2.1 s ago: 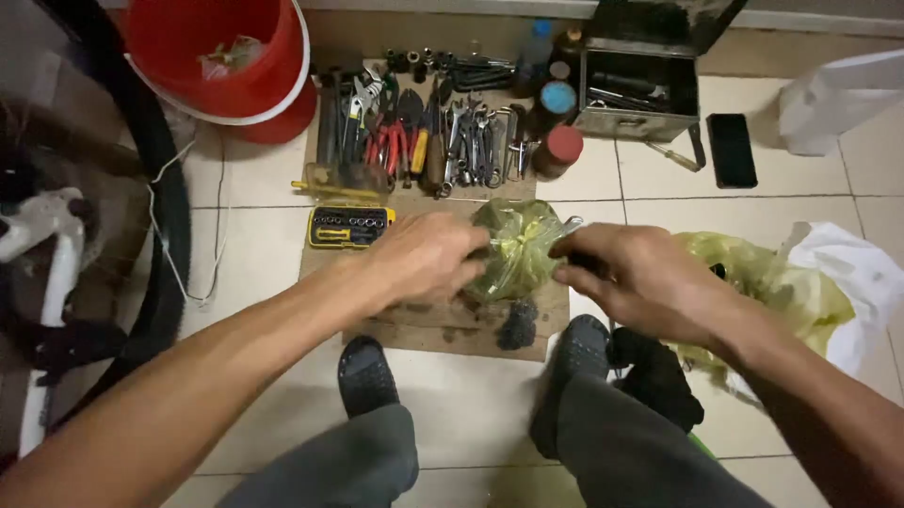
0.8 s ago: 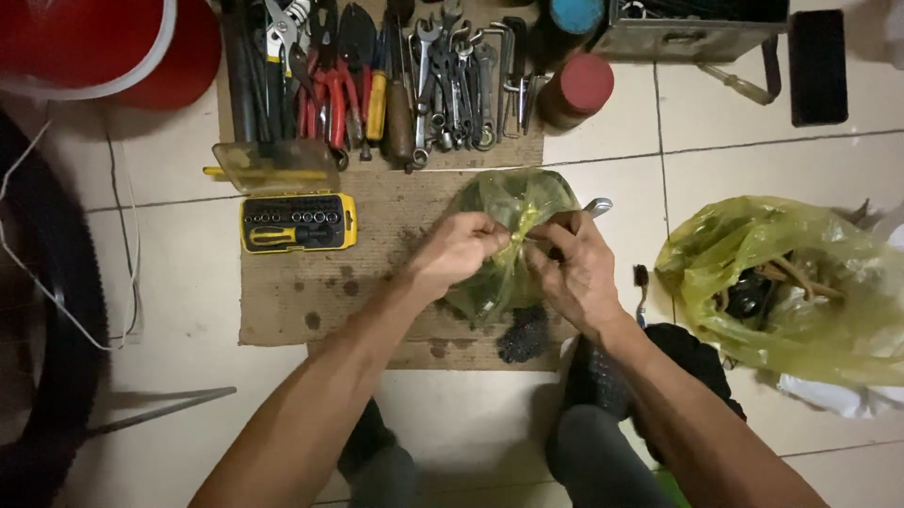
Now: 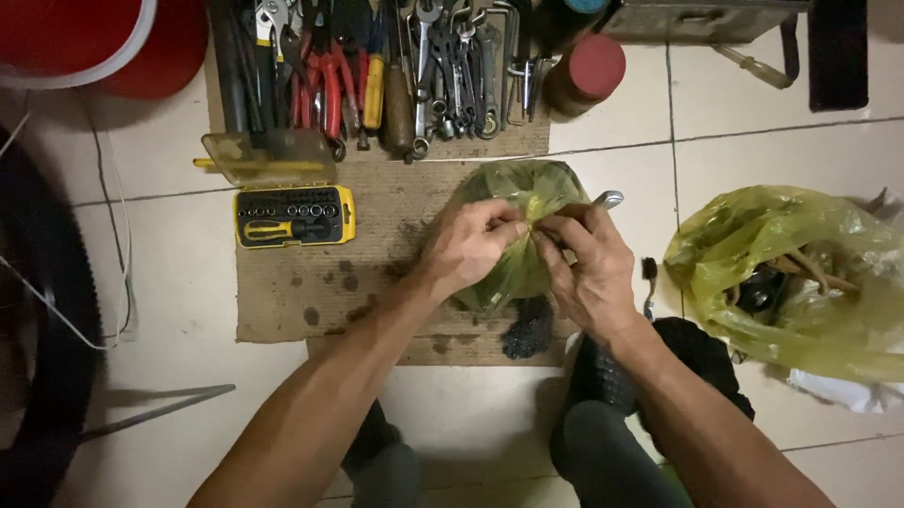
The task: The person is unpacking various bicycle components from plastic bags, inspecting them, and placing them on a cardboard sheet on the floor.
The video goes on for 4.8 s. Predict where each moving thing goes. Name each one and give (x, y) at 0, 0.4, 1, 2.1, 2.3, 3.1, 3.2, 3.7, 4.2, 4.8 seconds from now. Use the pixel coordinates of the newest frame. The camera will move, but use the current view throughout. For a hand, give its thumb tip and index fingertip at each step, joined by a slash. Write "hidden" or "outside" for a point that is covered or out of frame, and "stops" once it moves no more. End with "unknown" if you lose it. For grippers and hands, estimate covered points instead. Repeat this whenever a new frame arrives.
small yellow-green plastic bag of parts: (517, 233) (514, 225) (523, 224) (524, 228) (526, 222) (533, 228) (535, 224) (559, 225) stops
left hand: (524, 226)/(522, 226) (522, 233)/(521, 231) (525, 239)/(527, 232) (540, 237)/(526, 239) (532, 232)/(535, 225) (537, 256)/(518, 251) (537, 255)/(520, 250) (532, 251)/(530, 239) (534, 253)/(529, 247) (536, 252)/(533, 239)
right hand: (536, 231)/(540, 225) (529, 238)/(535, 232) (529, 244)/(546, 245) (544, 252)/(541, 243) (542, 240)/(536, 237) (533, 255)/(553, 255) (532, 254)/(551, 253) (553, 245)/(565, 250) stops

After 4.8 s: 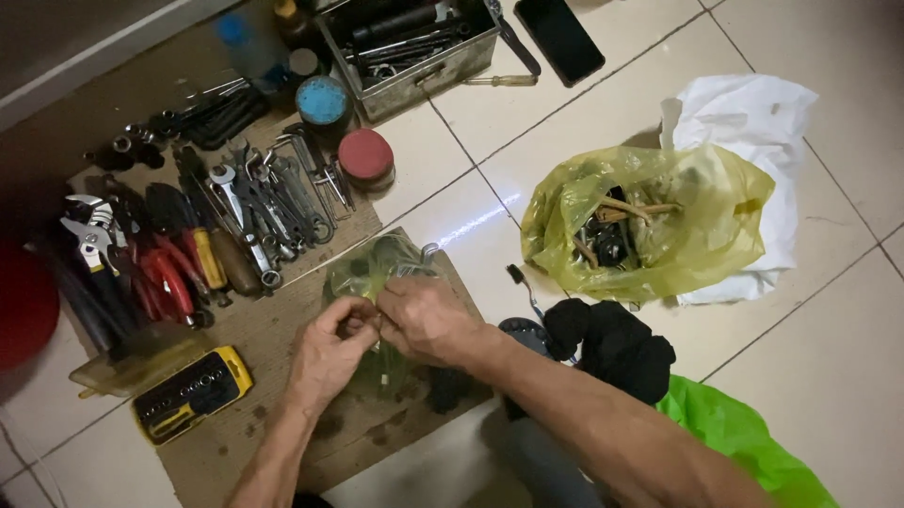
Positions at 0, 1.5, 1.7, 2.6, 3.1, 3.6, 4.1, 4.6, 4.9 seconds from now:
small yellow-green plastic bag of parts: (374, 303) (368, 310) (360, 313) stops
left hand: (383, 327)/(376, 317) (368, 322)/(374, 333) (364, 321)/(364, 326) (370, 323)/(361, 329) (378, 318)/(374, 315) (368, 324)/(370, 322) (374, 322)/(372, 316) (381, 317)/(377, 308) (380, 316)/(381, 308)
right hand: (376, 318)/(390, 319) (384, 325)/(391, 323) (382, 321)/(380, 318) (380, 326)/(392, 319) (394, 320)/(384, 314) (396, 320)/(394, 313) (390, 320)/(396, 319) stops

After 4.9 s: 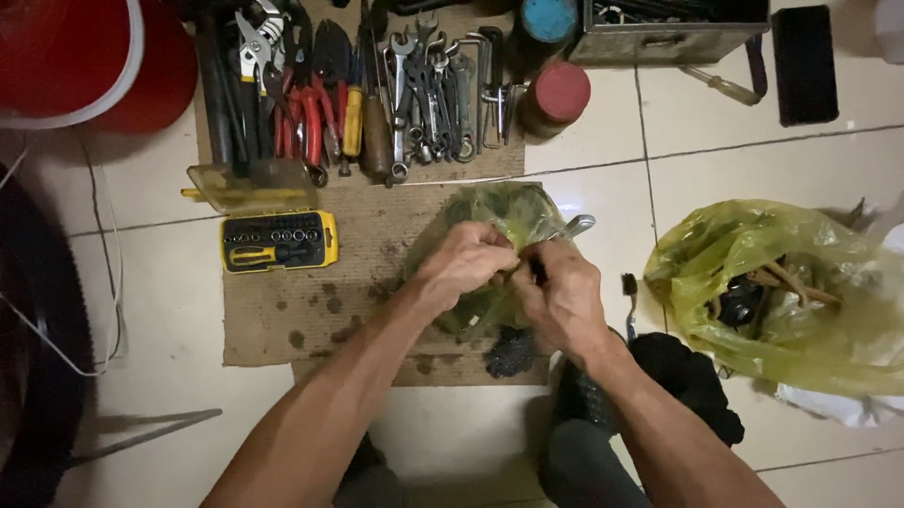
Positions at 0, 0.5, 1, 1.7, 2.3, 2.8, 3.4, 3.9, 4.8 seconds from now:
left hand: (516, 263)/(512, 255) (498, 252)/(491, 251) (499, 262)/(513, 244) (497, 257)/(502, 256) (490, 243)/(487, 231) (493, 254)/(487, 250) (511, 267)/(504, 261) (512, 262)/(508, 256) (516, 255)/(514, 258)
right hand: (521, 267)/(524, 263) (512, 263)/(521, 247) (515, 257)/(516, 251) (513, 261)/(513, 255) (518, 262)/(519, 258) (518, 259)/(517, 259) (517, 266)/(517, 260) (517, 262)/(516, 258) (514, 272)/(522, 237)

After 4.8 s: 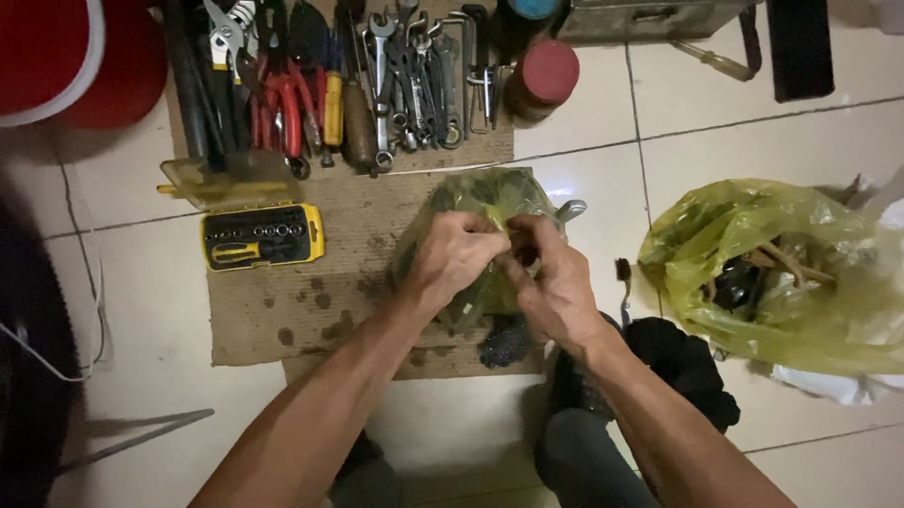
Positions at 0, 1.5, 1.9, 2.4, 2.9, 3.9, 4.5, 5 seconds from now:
left hand: (505, 243)/(503, 246) (508, 243)/(484, 261) (502, 251)/(501, 254) (507, 243)/(499, 244) (502, 244)/(495, 250) (491, 244)/(494, 246) (493, 240)/(486, 249) (490, 243)/(486, 257)
right hand: (504, 261)/(511, 224) (510, 255)/(504, 247) (514, 252)/(510, 247) (515, 249)/(511, 243) (512, 248)/(509, 243) (512, 266)/(508, 266) (498, 274)/(500, 274) (510, 275)/(507, 279)

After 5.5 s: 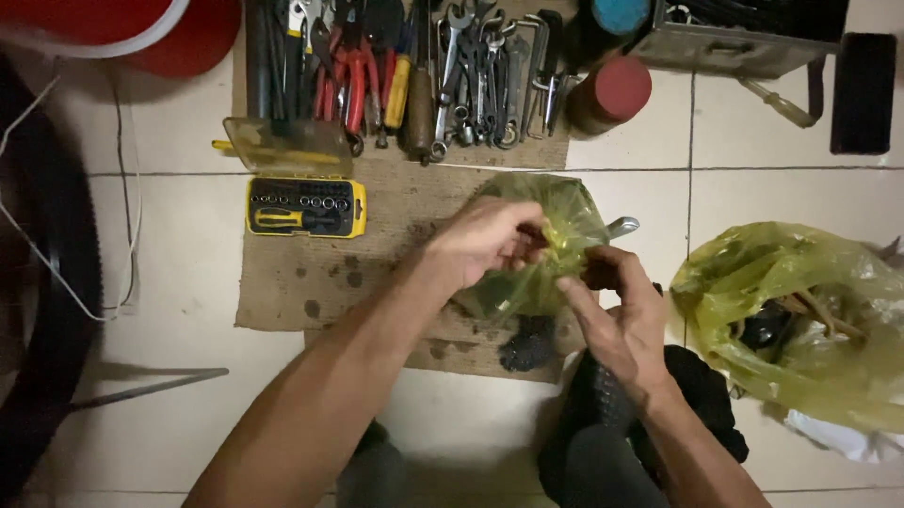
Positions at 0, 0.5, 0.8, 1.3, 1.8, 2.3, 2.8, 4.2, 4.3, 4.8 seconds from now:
small yellow-green plastic bag of parts: (533, 247) (520, 242) (522, 242) (523, 245) (538, 262) (526, 262) (520, 254) (524, 260) stops
clear plastic packet with gray part: hidden hidden hidden (552, 246) (552, 246) (564, 252) (698, 217) (655, 290) stops
left hand: (546, 223)/(546, 235) (542, 288)/(532, 286) (527, 273)/(523, 260) (505, 293)/(502, 290) (493, 339)/(477, 342) (493, 341)/(462, 356) (475, 311)/(454, 324) (458, 323)/(442, 275) (467, 321)/(443, 278) (460, 329)/(443, 288)
right hand: (557, 277)/(587, 254) (558, 255)/(564, 254) (562, 270)/(566, 254) (572, 278)/(576, 246) (607, 306)/(667, 239) (535, 305)/(529, 247) (700, 235)/(778, 196) (529, 324)/(536, 314) (560, 354)/(552, 322) (553, 269)/(548, 256)

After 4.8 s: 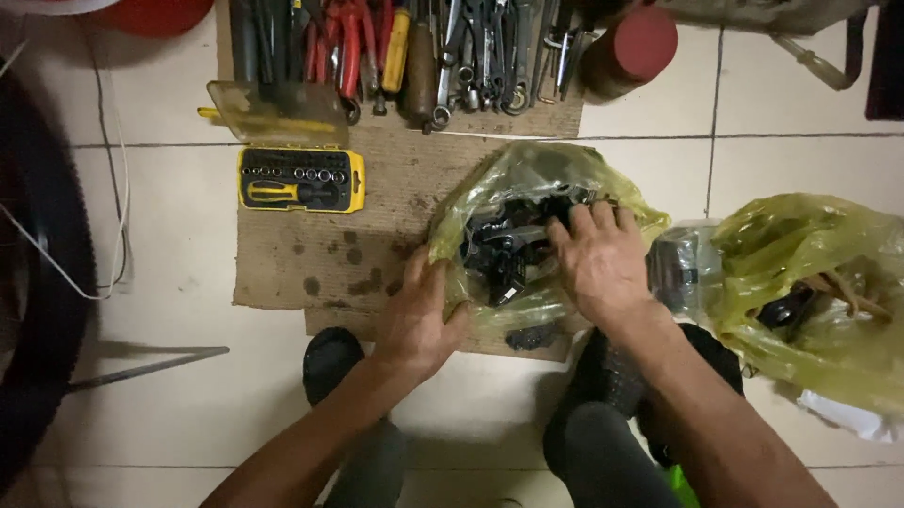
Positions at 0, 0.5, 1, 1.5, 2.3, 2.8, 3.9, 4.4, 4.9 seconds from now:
black brake lever with silver handle: (511, 240) (500, 243) (502, 242) (507, 248) (777, 123) (643, 195) stops
small black printed box: (504, 282) (504, 282) (504, 282) (504, 282) (504, 282) (504, 282) (514, 266) (583, 257) (543, 269)
left hand: (465, 306)/(447, 264) (456, 292)/(434, 241) (458, 261)/(436, 227) (423, 264)/(417, 222) (455, 275)/(443, 246) (452, 267)/(415, 212) (479, 304)/(461, 255) (489, 274)/(470, 233) (498, 275)/(496, 240)
right hand: (564, 244)/(558, 229) (558, 251)/(550, 235) (587, 243)/(563, 225) (580, 243)/(573, 229) (702, 217)/(690, 208) (602, 268)/(630, 252) (520, 290)/(525, 278) (589, 252)/(592, 252) (601, 269)/(580, 248)

